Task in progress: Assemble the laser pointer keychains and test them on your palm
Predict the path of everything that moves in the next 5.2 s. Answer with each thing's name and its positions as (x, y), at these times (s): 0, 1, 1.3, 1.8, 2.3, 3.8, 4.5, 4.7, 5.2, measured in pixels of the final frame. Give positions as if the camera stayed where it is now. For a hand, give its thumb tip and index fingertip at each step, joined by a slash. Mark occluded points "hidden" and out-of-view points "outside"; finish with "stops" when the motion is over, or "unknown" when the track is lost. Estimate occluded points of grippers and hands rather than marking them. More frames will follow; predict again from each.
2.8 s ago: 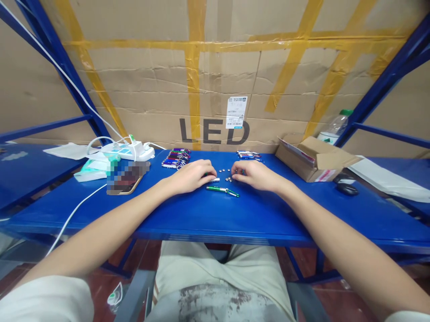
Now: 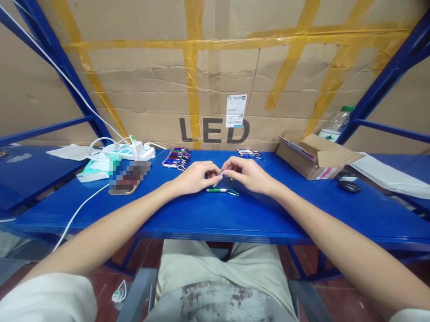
right hand: (223, 172)/(224, 173) (223, 171)/(225, 171) (222, 171)/(224, 171) (223, 171)/(224, 173) (224, 172)/(224, 173) (228, 182)/(230, 184) (229, 168)/(225, 167) (227, 169)/(225, 169) (224, 172)/(225, 170)

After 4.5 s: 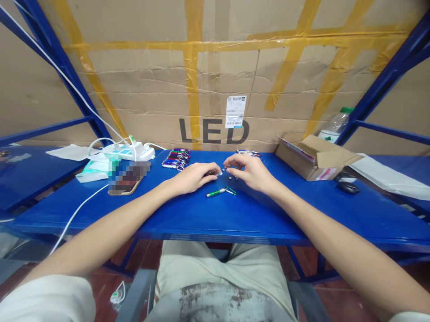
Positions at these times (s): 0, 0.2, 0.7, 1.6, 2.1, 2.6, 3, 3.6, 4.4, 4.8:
right hand: (228, 169)/(225, 168) (226, 170)/(225, 170) (223, 173)/(224, 171) (221, 173)/(223, 173) (223, 174)/(221, 174) (225, 173)/(221, 174) (231, 177)/(227, 179) (229, 178)/(231, 181) (226, 170)/(227, 172) (225, 171)/(227, 174)

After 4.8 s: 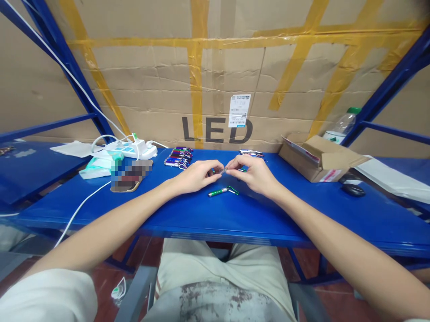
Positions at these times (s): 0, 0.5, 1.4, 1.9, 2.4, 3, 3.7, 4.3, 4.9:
silver laser pointer: (222, 172) (221, 172) (222, 169) (221, 168) (217, 164) (221, 168) stops
left hand: (222, 176)/(224, 174) (222, 176)/(224, 173) (221, 174)/(221, 170) (220, 173)/(221, 169) (217, 168)/(217, 165) (220, 171)/(221, 168) (221, 170)/(224, 169) (221, 172)/(223, 170) (218, 169)/(221, 167)
right hand: (227, 170)/(229, 173) (227, 171)/(228, 175) (234, 162)/(232, 165) (233, 178)/(236, 178) (230, 181)/(234, 182) (233, 168)/(232, 168) (230, 167)/(229, 168) (229, 169)/(231, 171) (227, 169)/(233, 167)

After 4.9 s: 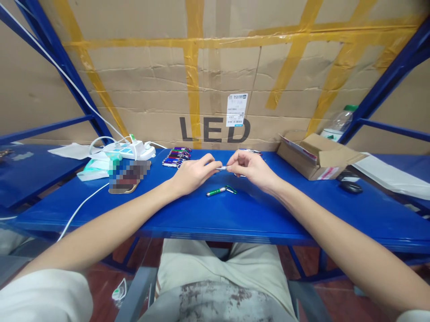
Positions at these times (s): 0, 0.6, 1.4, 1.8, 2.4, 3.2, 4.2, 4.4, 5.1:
left hand: (217, 169)/(219, 167) (218, 164)/(223, 164) (219, 170)/(216, 168) (219, 169)/(216, 168) (218, 166)/(218, 172) (222, 175)/(219, 177) (219, 175)/(219, 177) (219, 175)/(219, 177) (220, 171)/(218, 172)
right hand: (225, 169)/(231, 167) (227, 163)/(229, 166) (225, 169)/(231, 174) (224, 168)/(232, 173) (226, 169)/(226, 171) (228, 170)/(227, 175) (226, 173)/(227, 176) (226, 173)/(228, 176) (236, 165)/(235, 167)

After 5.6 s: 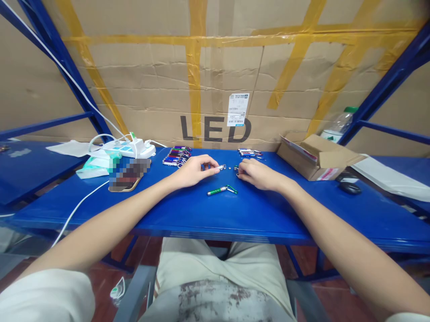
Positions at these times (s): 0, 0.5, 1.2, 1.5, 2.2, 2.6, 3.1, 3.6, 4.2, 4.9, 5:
silver carabiner clip: (239, 175) (231, 184) (233, 174) (231, 168) (230, 175) (229, 176) (231, 178) (228, 171) (225, 166) stops
right hand: (238, 175)/(241, 177) (236, 173)/(238, 176) (233, 172)/(233, 172) (233, 166)/(234, 171) (230, 176)/(235, 179) (231, 176)/(226, 176) (233, 178)/(233, 181) (231, 173)/(227, 173) (229, 167)/(226, 166) stops

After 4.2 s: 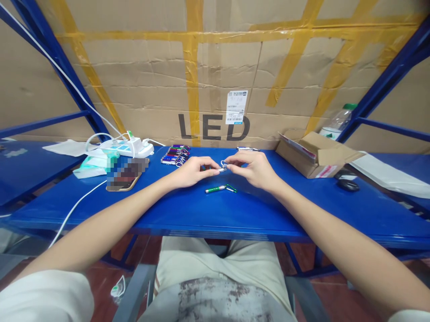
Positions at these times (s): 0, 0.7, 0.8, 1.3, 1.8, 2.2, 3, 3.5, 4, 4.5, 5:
silver laser pointer: (220, 170) (220, 166) (220, 167) (217, 162) (216, 171) (217, 180) stops
silver carabiner clip: (224, 165) (225, 163) (225, 163) (225, 162) (225, 171) (227, 180) (230, 185) stops
small silver end cap: (223, 169) (223, 166) (223, 166) (221, 162) (220, 171) (222, 180) stops
left hand: (222, 172)/(221, 171) (222, 168)/(222, 168) (222, 169)/(222, 167) (219, 164)/(218, 165) (218, 172)/(217, 172) (220, 182)/(218, 181) (218, 178)/(217, 180) (210, 171)/(212, 167) (209, 171)/(210, 169) (214, 166)/(214, 163) (217, 170)/(217, 168)
right hand: (227, 165)/(224, 165) (227, 163)/(224, 164) (226, 164)/(224, 163) (228, 165)/(225, 164) (230, 171)/(229, 173) (229, 175)/(230, 181) (228, 176)/(229, 181) (226, 171)/(217, 168) (228, 173)/(224, 174) (230, 175)/(229, 175) (229, 170)/(232, 170)

